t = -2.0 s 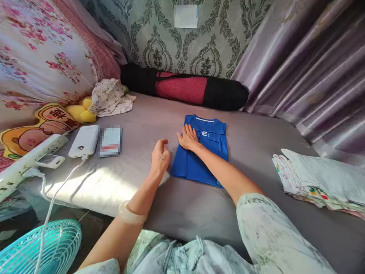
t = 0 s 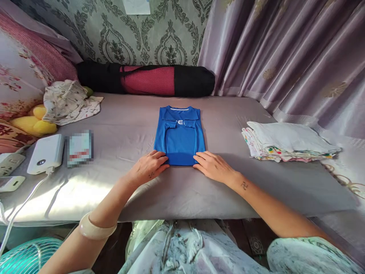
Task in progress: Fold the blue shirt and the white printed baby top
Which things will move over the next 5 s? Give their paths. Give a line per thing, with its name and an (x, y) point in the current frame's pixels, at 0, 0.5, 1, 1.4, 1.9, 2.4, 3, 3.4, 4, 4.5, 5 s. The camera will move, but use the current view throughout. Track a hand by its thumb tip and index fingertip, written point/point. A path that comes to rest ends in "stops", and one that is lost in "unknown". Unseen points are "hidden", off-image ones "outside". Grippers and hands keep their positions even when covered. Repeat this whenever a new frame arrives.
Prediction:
blue shirt: (180, 136) (180, 136) (179, 130) stops
left hand: (168, 166)/(169, 162) (154, 162)/(165, 154) (158, 144)/(154, 151) (158, 141)/(157, 146) (164, 142)/(165, 136) (175, 155)/(176, 143) (173, 148)/(173, 139) (171, 148)/(172, 139) (165, 147)/(165, 137) (174, 151)/(177, 146) (175, 146)/(174, 146)
right hand: (195, 166)/(192, 161) (207, 160)/(193, 151) (202, 145)/(202, 149) (201, 142)/(202, 144) (196, 142)/(195, 135) (178, 155)/(176, 144) (184, 149)/(183, 139) unknown

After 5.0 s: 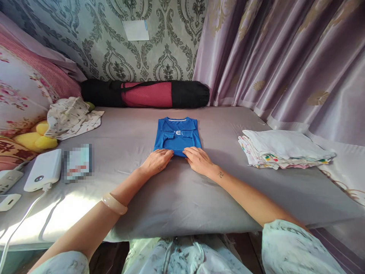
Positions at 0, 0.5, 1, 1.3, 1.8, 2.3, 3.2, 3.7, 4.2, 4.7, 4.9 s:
blue shirt: (178, 139) (178, 137) (178, 147) (178, 153) (178, 145) (179, 139) stops
left hand: (173, 157)/(173, 157) (157, 155)/(165, 150) (151, 165)/(164, 161) (152, 173)/(162, 171) (159, 138)/(158, 142) (159, 129)/(160, 130) (159, 130)/(157, 133) (174, 135)/(173, 128) (176, 138)/(175, 131) (175, 135)/(170, 129) (174, 136)/(169, 130)
right hand: (188, 157)/(181, 154) (202, 154)/(191, 149) (206, 165)/(193, 161) (210, 173)/(196, 170) (197, 139)/(200, 143) (197, 129)/(197, 130) (198, 129)/(199, 130) (180, 134)/(180, 127) (179, 139)/(177, 131) (182, 135)/(184, 128) (184, 135)/(188, 129)

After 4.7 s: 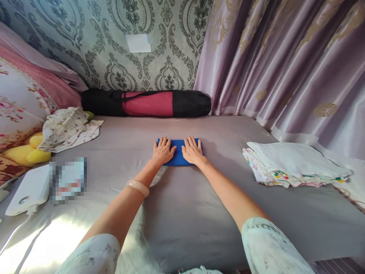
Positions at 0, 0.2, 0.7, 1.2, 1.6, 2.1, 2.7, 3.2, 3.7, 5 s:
left hand: (175, 147)/(171, 140) (174, 148)/(169, 141) (167, 148)/(163, 141) (162, 147)/(161, 142) (159, 149)/(161, 143) (157, 149)/(160, 142) (153, 149)/(156, 142) (147, 143)/(153, 140) (145, 142)/(152, 141) (165, 150)/(164, 143)
right hand: (183, 147)/(185, 139) (185, 147)/(189, 140) (189, 145)/(193, 139) (189, 147)/(193, 140) (173, 150)/(177, 142) (169, 148)/(172, 141) (162, 149)/(166, 142) (154, 147)/(158, 140) (151, 153)/(154, 144) (173, 145)/(176, 138)

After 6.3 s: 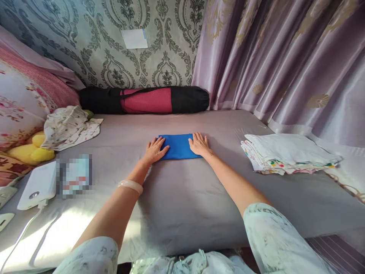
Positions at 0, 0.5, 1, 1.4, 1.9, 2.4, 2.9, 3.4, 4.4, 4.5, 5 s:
blue shirt: (179, 147) (179, 147) (179, 147) (179, 147) (179, 147) (180, 147) (180, 147) (180, 148) (178, 133) (178, 135) (178, 139)
left hand: (168, 146)/(165, 139) (177, 152)/(176, 144) (176, 143)/(172, 137) (175, 142)/(170, 136) (171, 141)/(167, 136) (165, 138)/(166, 137) (165, 139)/(165, 138) (165, 139)/(165, 137) (159, 132)/(165, 130) (158, 139)/(165, 137) (155, 152)/(167, 149)
right hand: (190, 139)/(194, 134) (180, 151)/(180, 142) (186, 142)/(188, 135) (187, 140)/(189, 134) (189, 140)/(193, 134) (191, 137)/(192, 135) (191, 139)/(191, 135) (191, 137)/(190, 135) (199, 131)/(191, 132) (199, 136)/(191, 138) (201, 148)/(187, 146)

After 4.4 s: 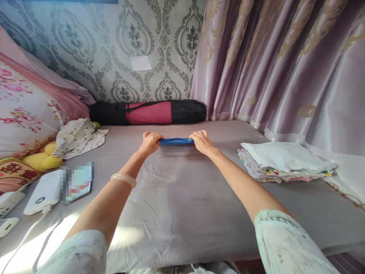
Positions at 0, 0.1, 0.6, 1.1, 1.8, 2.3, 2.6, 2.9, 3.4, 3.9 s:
left hand: (159, 141)/(164, 140) (158, 147)/(165, 146) (155, 160)/(166, 158) (172, 146)/(171, 142) (176, 152)/(173, 147) (176, 146)/(176, 141) (176, 146)/(176, 141) (175, 145)/(172, 139) (171, 145)/(167, 141) (167, 148)/(163, 143)
right hand: (196, 139)/(189, 141) (196, 144)/(189, 146) (198, 156)/(185, 154) (182, 146)/(179, 142) (179, 151)/(178, 146) (178, 147)/(177, 141) (178, 146)/(177, 141) (182, 145)/(183, 139) (186, 142)/(187, 137) (187, 144)/(189, 139)

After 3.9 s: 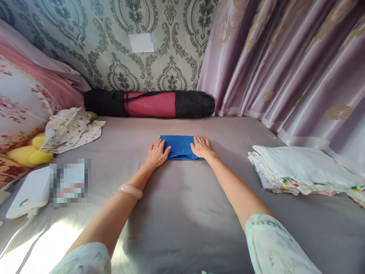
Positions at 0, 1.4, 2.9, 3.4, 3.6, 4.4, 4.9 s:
left hand: (170, 147)/(165, 140) (169, 154)/(165, 144) (148, 147)/(150, 143) (148, 145)/(151, 141) (152, 145)/(155, 142) (165, 150)/(166, 144) (167, 152)/(167, 146)
right hand: (192, 143)/(194, 137) (176, 143)/(181, 137) (157, 144)/(160, 136) (157, 142)/(159, 136) (163, 142)/(166, 136) (174, 143)/(177, 136) (177, 141)/(179, 136)

